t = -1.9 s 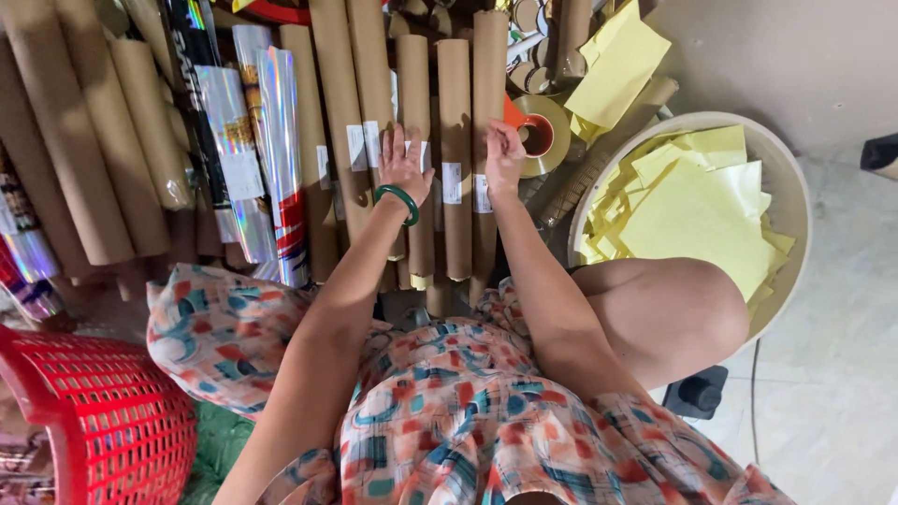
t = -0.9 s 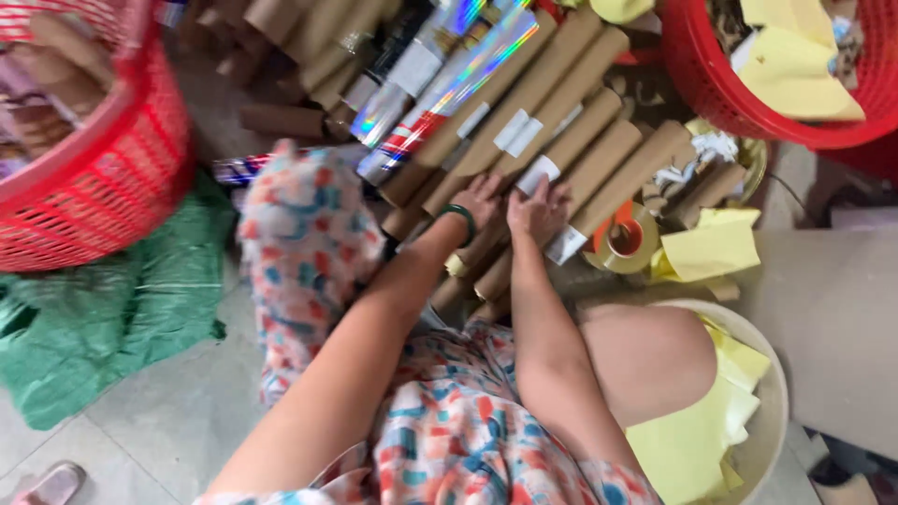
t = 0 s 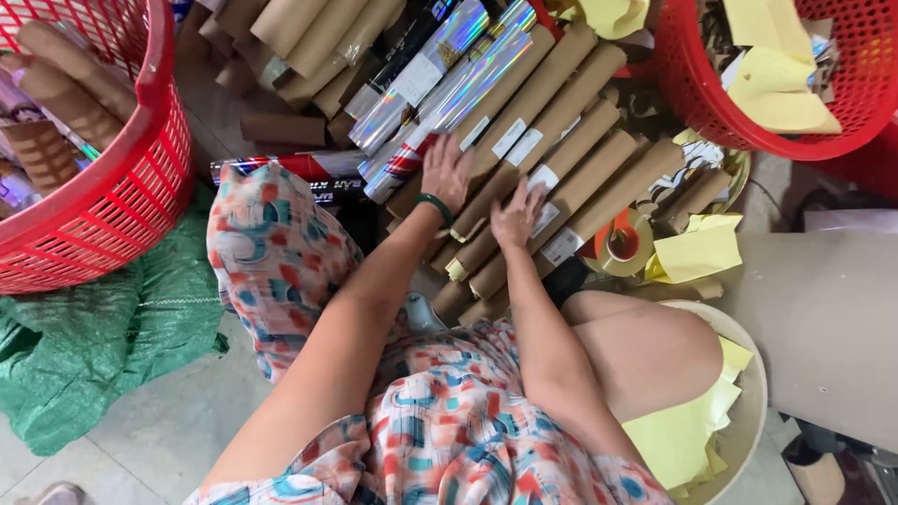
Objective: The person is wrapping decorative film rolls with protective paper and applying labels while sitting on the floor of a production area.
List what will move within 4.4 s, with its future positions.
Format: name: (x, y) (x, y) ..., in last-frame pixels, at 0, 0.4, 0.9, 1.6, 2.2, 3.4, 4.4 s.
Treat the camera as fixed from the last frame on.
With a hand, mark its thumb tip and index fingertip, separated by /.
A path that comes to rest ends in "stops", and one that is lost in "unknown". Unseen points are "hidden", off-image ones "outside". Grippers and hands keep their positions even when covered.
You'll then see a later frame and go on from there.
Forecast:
silver and red holographic film roll: (452, 115) (452, 115) (452, 115) (452, 115) (435, 107) (552, 153) (557, 153)
wide brown cardboard tube: (330, 31) (330, 31) (330, 31) outside (484, 46) (579, 168) (588, 172)
left hand: (463, 176)/(471, 148) (462, 175)/(455, 128) (403, 68)/(380, 22) outside (467, 112)/(455, 83) (543, 168)/(534, 153) (550, 173)/(539, 149)
right hand: (491, 202)/(526, 179) (469, 180)/(494, 151) (428, 88)/(448, 55) (408, 31)/outside (474, 71)/(493, 59) (589, 169)/(592, 164) (590, 170)/(593, 164)

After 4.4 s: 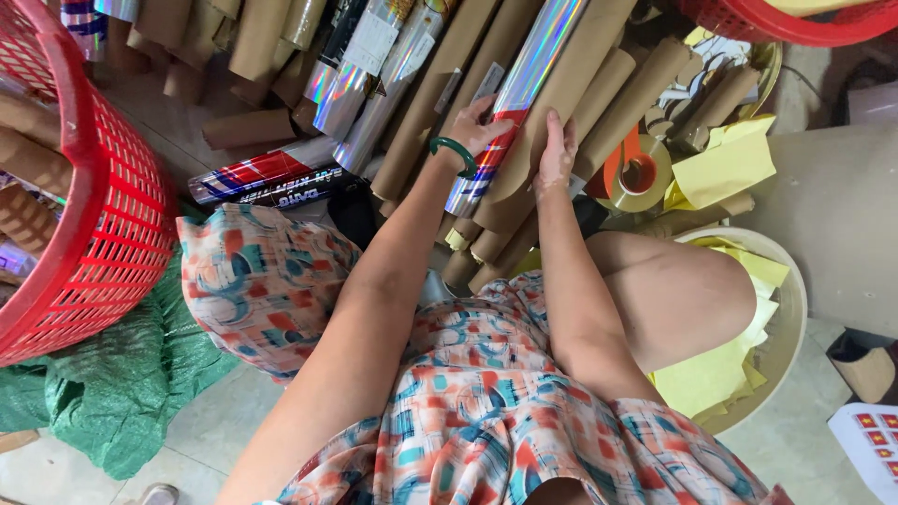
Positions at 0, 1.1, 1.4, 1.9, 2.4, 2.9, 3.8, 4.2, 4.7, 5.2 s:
black holographic printed film roll: (341, 35) (341, 35) (341, 35) (341, 35) (341, 35) (341, 35) (341, 35) outside outside outside
left hand: (511, 124)/(495, 96) (499, 135)/(481, 99) (495, 136)/(476, 101) (494, 131)/(478, 97) (491, 130)/(477, 98) (483, 118)/(469, 91) outside outside outside outside
right hand: (554, 113)/(559, 101) (540, 121)/(557, 112) (537, 123)/(557, 114) (539, 122)/(559, 113) (538, 119)/(555, 108) (528, 112)/(551, 100) outside outside outside outside

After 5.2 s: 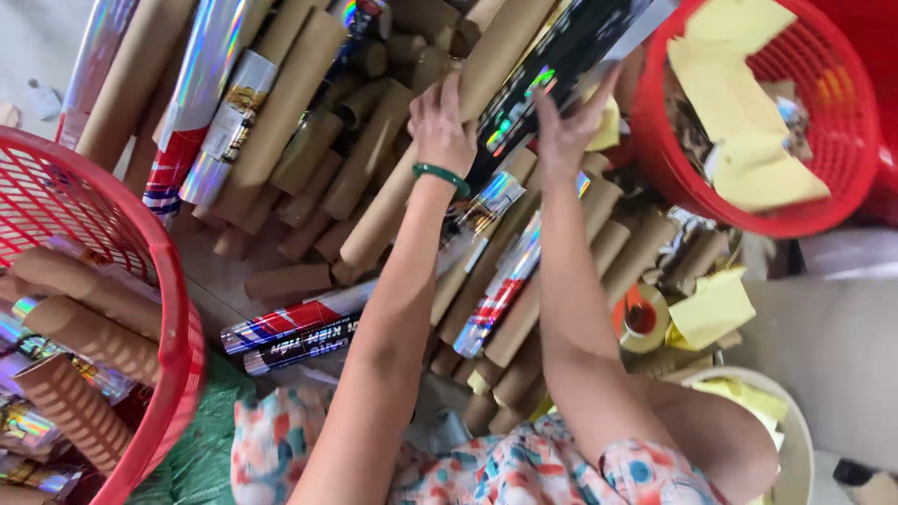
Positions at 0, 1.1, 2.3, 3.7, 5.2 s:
black holographic printed film roll: (526, 105) (622, 284) (640, 326) (672, 304) (662, 287)
long brown cardboard tube: (442, 133) (610, 293) (679, 332) stops
white printed label: hidden hidden (627, 300) (655, 258) (644, 231)
left hand: (469, 125)/(455, 72) (563, 287)/(574, 251) (613, 313)/(593, 287) (663, 291)/(657, 249) (659, 260)/(632, 213)
right hand: (537, 92)/(622, 62) (580, 282)/(638, 261) (663, 309)/(648, 270) (609, 324)/(631, 299) (603, 340)/(615, 297)

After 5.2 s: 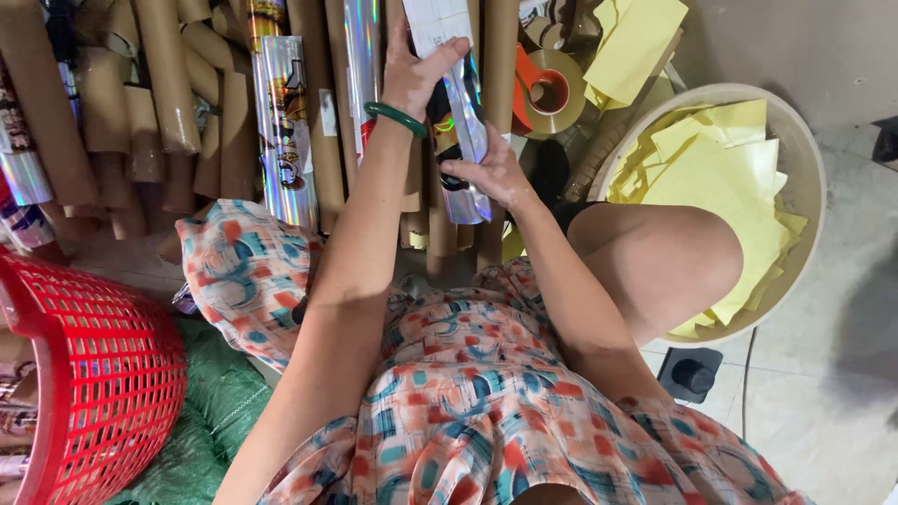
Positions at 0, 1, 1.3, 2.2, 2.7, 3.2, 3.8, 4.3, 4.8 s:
black holographic printed film roll: (449, 77) (415, 32) (422, 43) (378, 64) stops
white printed label: (438, 22) (427, 27) (440, 56) (423, 82) (423, 52) (426, 48) (463, 92) (488, 65) (481, 66)
left hand: (461, 48)/(425, 7) (438, 77)/(412, 15) (442, 103)/(427, 36) (429, 91)/(370, 56) (439, 56)/outside (437, 51)/outside (461, 87)/(461, 80) (452, 85)/(449, 81) (457, 90)/(455, 87)
right hand: (444, 170)/(464, 118) outside outside (450, 93)/(451, 91) (469, 85)/(469, 90) (471, 85)/(470, 89) (471, 84)/(468, 89) (467, 90)/(471, 87) (469, 90)/(474, 86)

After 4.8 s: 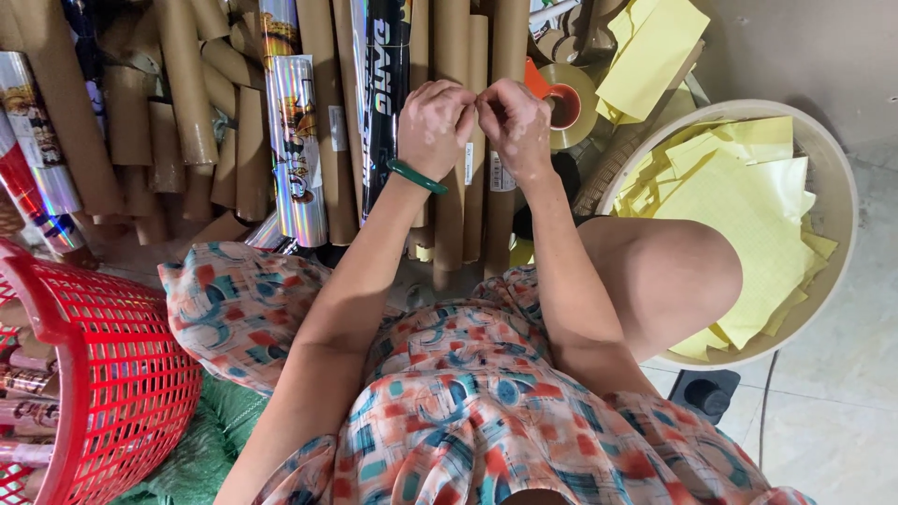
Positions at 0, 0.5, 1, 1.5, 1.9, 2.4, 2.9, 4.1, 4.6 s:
black holographic printed film roll: (383, 87) (383, 87) (383, 87) (383, 87) (383, 87) (383, 87) (383, 87) (383, 87) (402, 81)
long brown cardboard tube: (450, 137) (450, 137) (450, 137) (450, 137) (450, 137) (450, 137) (447, 121) (473, 131) (462, 125)
white printed label: (495, 80) (488, 81) (504, 74) (438, 63) (435, 49) (474, 117) (473, 124) (469, 118) hidden
white label backing paper: hidden hidden hidden (504, 69) (535, 34) (485, 18) stops
left hand: (470, 104)/(468, 101) (475, 101)/(473, 95) (463, 93)/(465, 92) (389, 51)/(395, 46) (442, 72)/(449, 65) (485, 167)/(472, 118) (451, 163)/(444, 111) (478, 132)/(457, 136) (425, 119)/(377, 80)
right hand: (482, 103)/(488, 99) (486, 99)/(489, 96) (484, 96)/(486, 97) (546, 79)/(547, 84) (546, 76)/(548, 68) (489, 117)/(490, 111) (483, 122)/(486, 109) (486, 91)/(477, 86) (469, 137)/(489, 97)

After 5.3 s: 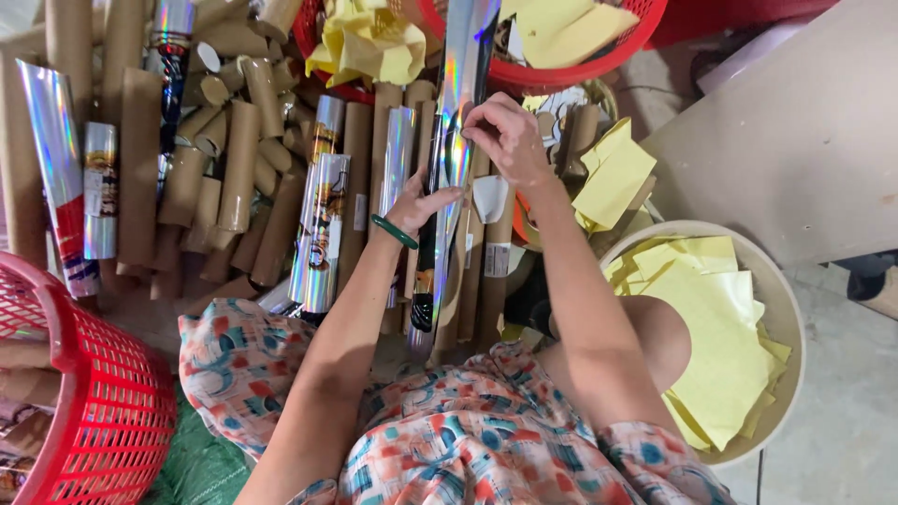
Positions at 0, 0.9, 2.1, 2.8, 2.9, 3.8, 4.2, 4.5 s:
black holographic printed film roll: (449, 161) (451, 181) (455, 160) (471, 147) (474, 148) (467, 128) (450, 125) (433, 101)
left hand: (455, 191)/(429, 166) (423, 219)/(405, 188) (454, 99)/(446, 100) (466, 84)/(491, 85) (477, 91)/(501, 93) (431, 64)/(479, 76) (424, 56)/(472, 89) (410, 41)/(442, 55)
right hand: (469, 130)/(473, 121) outside (443, 189)/(478, 121) (471, 190)/(476, 167) (479, 187)/(482, 174) (488, 168)/(477, 164) (502, 166)/(493, 147) (543, 198)/(535, 170)

